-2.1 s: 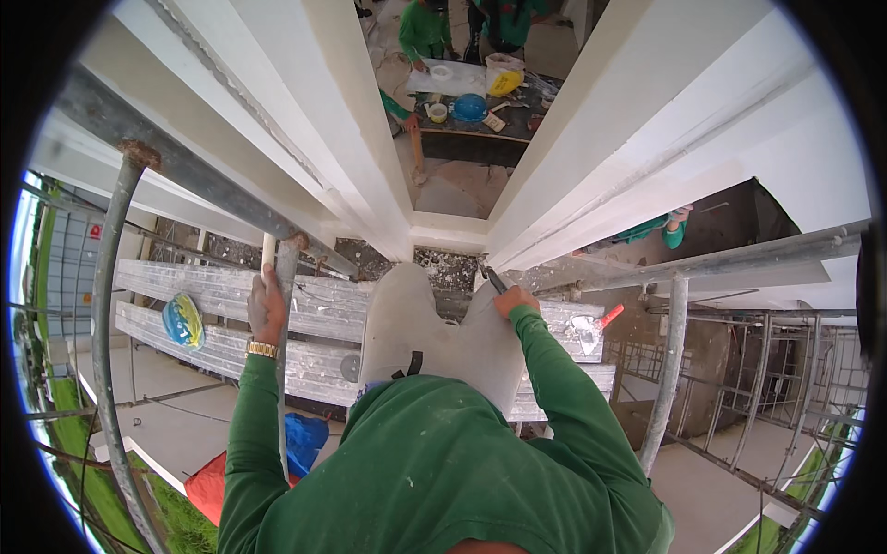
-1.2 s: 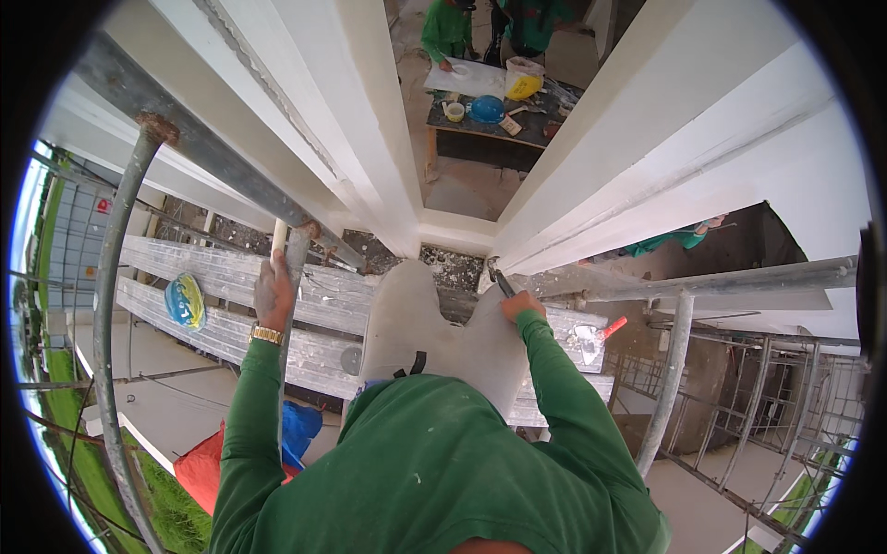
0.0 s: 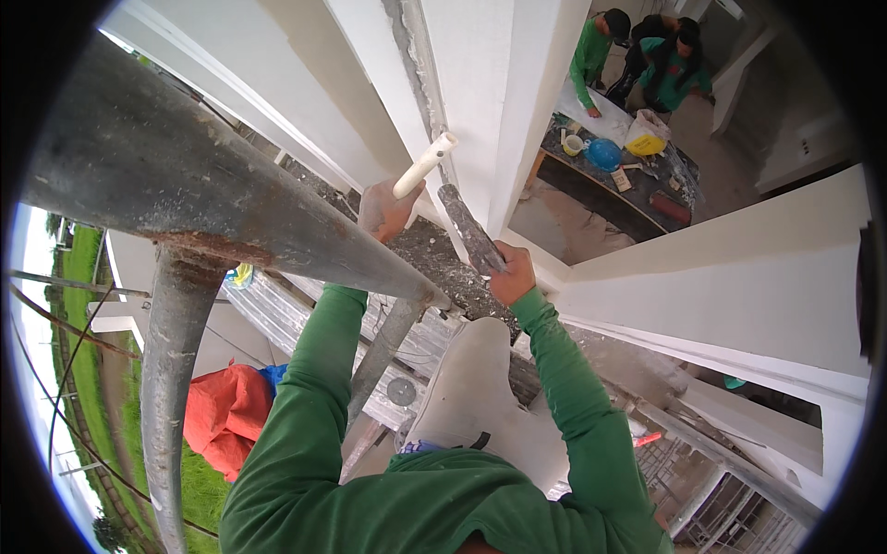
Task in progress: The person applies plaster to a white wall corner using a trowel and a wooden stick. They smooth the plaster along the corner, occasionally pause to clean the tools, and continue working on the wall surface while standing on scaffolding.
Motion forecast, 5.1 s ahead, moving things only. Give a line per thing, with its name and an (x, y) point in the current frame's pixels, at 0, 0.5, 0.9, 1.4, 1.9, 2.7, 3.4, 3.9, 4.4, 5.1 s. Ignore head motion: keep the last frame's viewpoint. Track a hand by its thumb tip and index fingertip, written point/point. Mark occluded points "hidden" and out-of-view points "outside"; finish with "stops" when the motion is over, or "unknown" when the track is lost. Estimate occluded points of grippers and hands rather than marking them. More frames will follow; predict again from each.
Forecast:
claw hammer with black handle: (478, 242) (457, 219) (464, 251) (464, 232) (455, 220) (453, 253) (457, 252) (502, 305) (539, 385) (550, 405)
cream plastic pipe: (413, 177) (411, 176) (411, 175) (408, 188) (410, 180) (400, 206) (417, 181) (410, 211) (307, 315) (408, 442)
left hand: (424, 183)/(407, 193) (418, 182)/(408, 190) (417, 180)/(408, 189) (414, 189)/(404, 199) (417, 187)/(408, 194) (407, 210)/(397, 218) (421, 188)/(417, 188) (422, 225)/(409, 228) (317, 290)/(318, 285) (444, 426)/(444, 411)
right hand: (476, 261)/(483, 257) (464, 236)/(479, 238) (469, 242)/(484, 240) (472, 248)/(481, 246) (472, 231)/(487, 236) (465, 254)/(475, 254) (472, 248)/(480, 243) (505, 329)/(516, 329) (541, 408)/(548, 405) (540, 422)/(548, 422)

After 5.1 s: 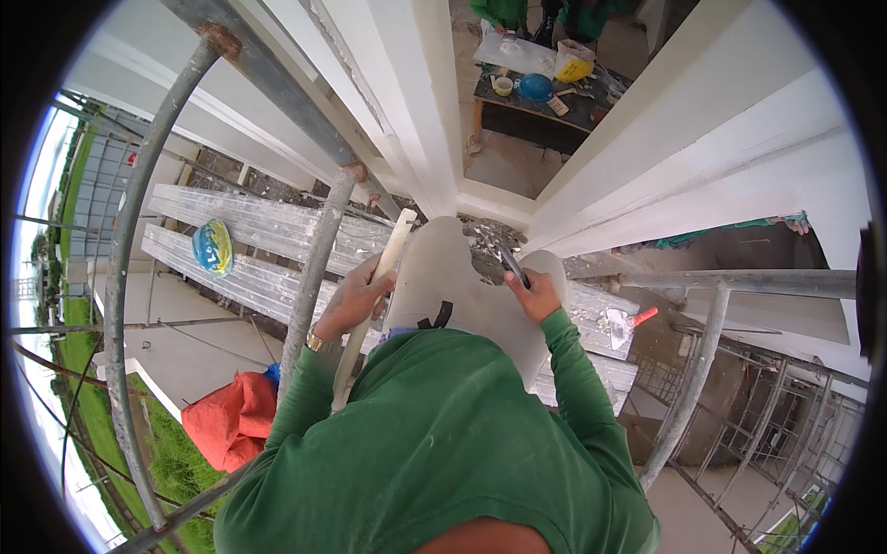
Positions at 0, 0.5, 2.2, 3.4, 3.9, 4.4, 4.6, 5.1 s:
claw hammer with black handle: (510, 263) (491, 263) (540, 362) hidden hidden hidden hidden hidden
cream plastic pipe: (369, 305) (390, 308) (379, 281) (456, 292) (462, 319) (449, 315) (453, 320) (452, 307)
left hand: (397, 276)/(398, 269) (424, 284)/(425, 283) (354, 284)/(390, 297) (481, 290)/(481, 286) (492, 324)/(494, 311) (493, 328)/(494, 311) (490, 327)/(482, 322) (491, 315)/(490, 306)
right hand: (504, 278)/(517, 287) (486, 280)/(507, 293) (542, 380)/(556, 386) (564, 286)/(556, 268) (563, 280)/(534, 263) (537, 298)/(541, 294) (531, 282)/(533, 284) (498, 273)/(497, 285)

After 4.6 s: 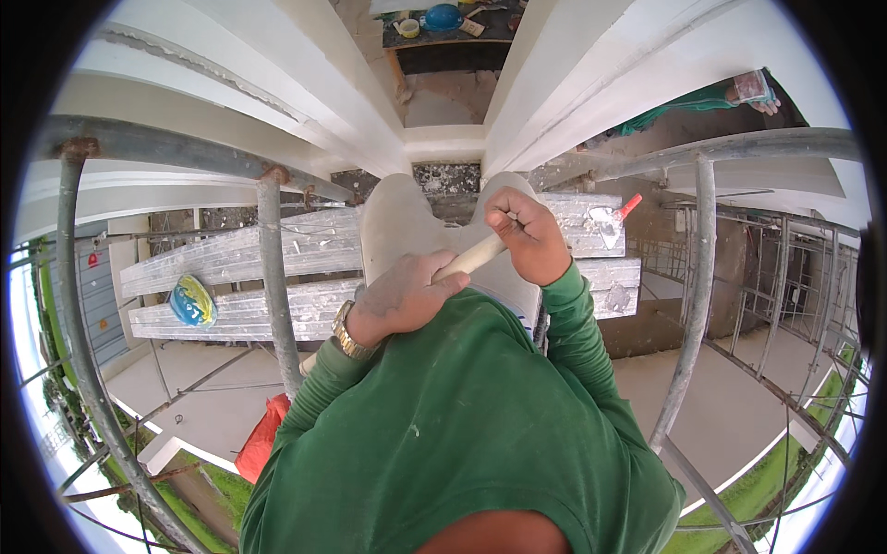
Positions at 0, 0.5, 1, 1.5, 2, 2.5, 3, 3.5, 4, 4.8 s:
cream plastic pipe: (423, 287) (417, 272) (438, 258) (436, 249) (432, 249) (399, 242) (419, 242) (423, 238) (433, 294) (455, 349)
small metal nail: hidden hidden hidden hidden (477, 165) (440, 176) (466, 227) (468, 225) hidden hidden
left hand: (462, 280)/(454, 276) (460, 266)/(458, 256) (481, 246)/(474, 248) (465, 237)/(454, 237) (455, 220)/(463, 231) (419, 169)/(438, 165) (454, 236)/(448, 193) (454, 232)/(448, 194) (461, 309)/(469, 267) (491, 381)/(479, 329)
right hand: (487, 217)/(491, 219) (454, 218)/(458, 230) (468, 215)/(470, 224) (450, 209)/(451, 217) (493, 143)/(490, 153) (471, 195)/(479, 191) (476, 246)/(476, 223) (480, 244)/(482, 223) (479, 293)/(486, 283) (519, 348)/(489, 330)

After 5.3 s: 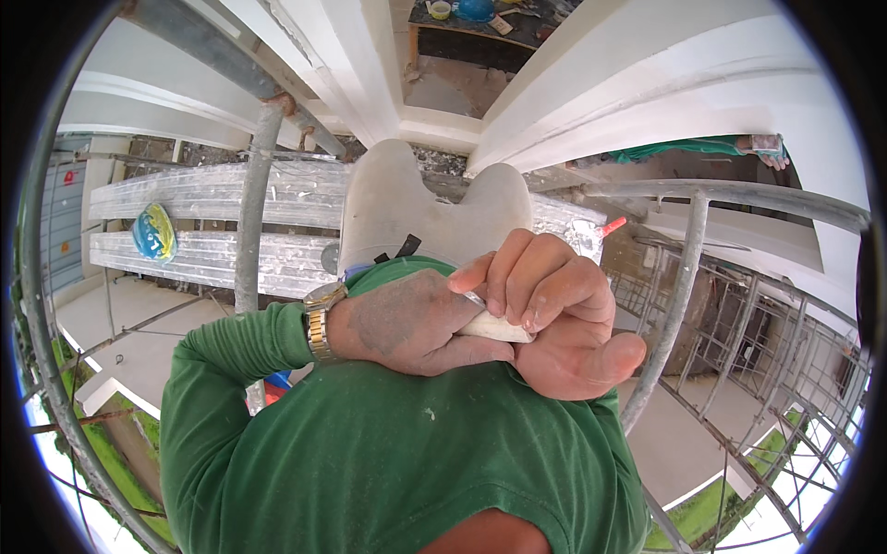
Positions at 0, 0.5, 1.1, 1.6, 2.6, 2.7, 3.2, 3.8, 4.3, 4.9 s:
claw hammer with black handle: hidden hidden hidden hidden (419, 86) (393, 80) (345, 71) (330, 82) (325, 70) (322, 64)
cream plastic pipe: (468, 324) (407, 257) (171, 198) (271, 65) stops
small metal nail: (474, 298) (487, 209) hidden hidden hidden hidden hidden hidden hidden hidden
left hand: (494, 364)/(509, 313) (431, 274)/(417, 239) (179, 183)/(185, 187) (282, 66)/(272, 73) (293, 60)/(288, 70) (293, 60)/(287, 71) (292, 61)/(287, 75) (290, 62)/(285, 71) stops
right hand: (652, 341)/(533, 325) (576, 182)/(548, 209) (503, 284)/(508, 282) (516, 274)/(517, 282) (416, 114)/(430, 122) (379, 97)/(394, 98) (340, 75)/(362, 68) (336, 85)/(361, 77) (333, 81)/(358, 69) (330, 75)/(356, 70)

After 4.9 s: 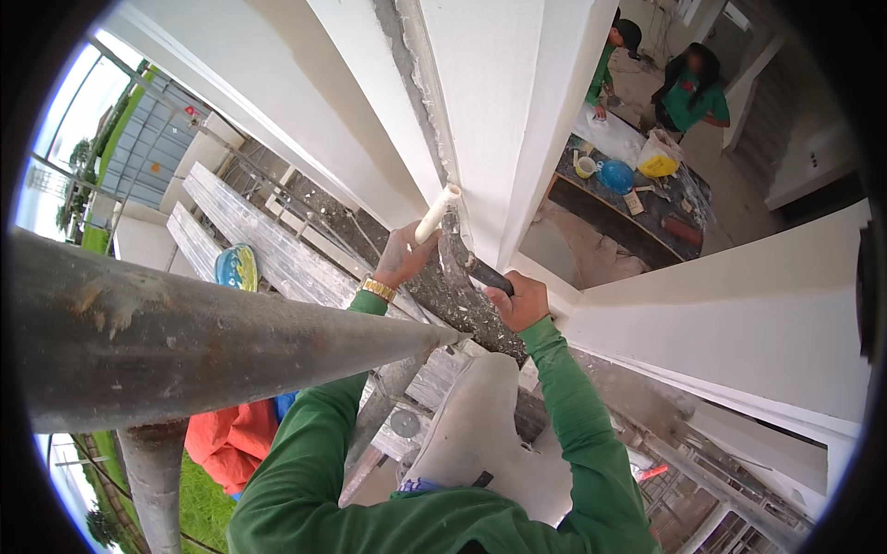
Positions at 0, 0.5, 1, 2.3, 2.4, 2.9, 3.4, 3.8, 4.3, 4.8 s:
claw hammer with black handle: (477, 269) (489, 304) (485, 310) (478, 268) (476, 275) (494, 309) (486, 318) (481, 303) (485, 293) (569, 433)
cream plastic pipe: (428, 224) (429, 245) (434, 229) (433, 227) (430, 226) (423, 262) (434, 238) (436, 228) (436, 229) (352, 323)
left hand: (438, 232)/(431, 231) (441, 251)/(432, 253) (445, 234)/(437, 235) (448, 234)/(438, 232) (447, 234)/(439, 231) (444, 260)/(431, 268) (447, 242)/(442, 242) (447, 235)/(439, 236) (443, 242)/(438, 243) (361, 288)/(364, 296)
right hand: (482, 295)/(507, 290) (490, 321)/(507, 324) (488, 315)/(513, 297) (487, 295)/(517, 284) (487, 295)/(517, 285) (495, 328)/(513, 334) (491, 332)/(512, 320) (487, 317)/(510, 296) (495, 310)/(520, 303) (559, 446)/(569, 456)

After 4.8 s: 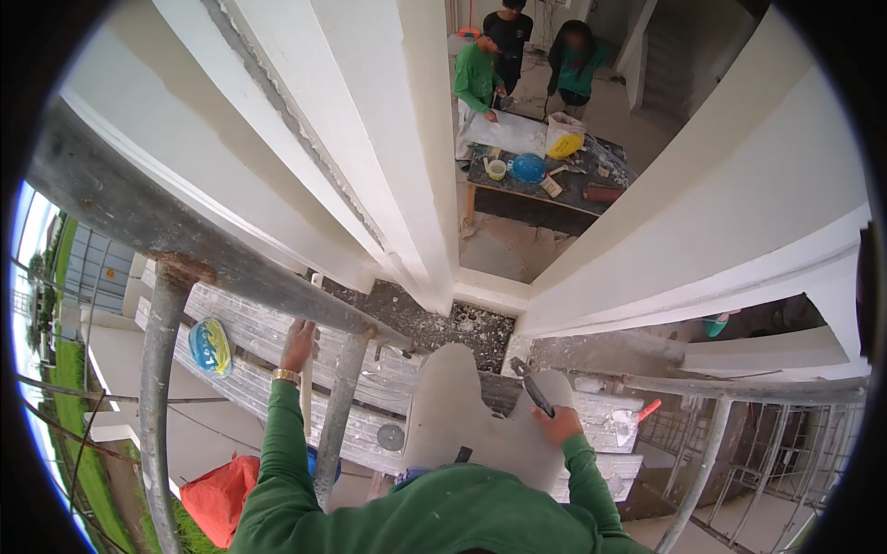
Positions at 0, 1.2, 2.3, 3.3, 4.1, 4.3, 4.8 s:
claw hammer with black handle: (535, 393) (532, 377) (528, 378) (522, 381) (519, 378) (521, 381) (522, 385)
cream plastic pipe: (308, 353) (421, 432) (375, 444) (376, 446) (357, 452) (337, 428) (378, 409)
left hand: (307, 320)/(312, 328) (423, 409)/(435, 382) (375, 389)/(387, 375) (368, 394)/(389, 381) (332, 385)/(346, 357) (269, 352)/(277, 317) (363, 420)/(390, 414)

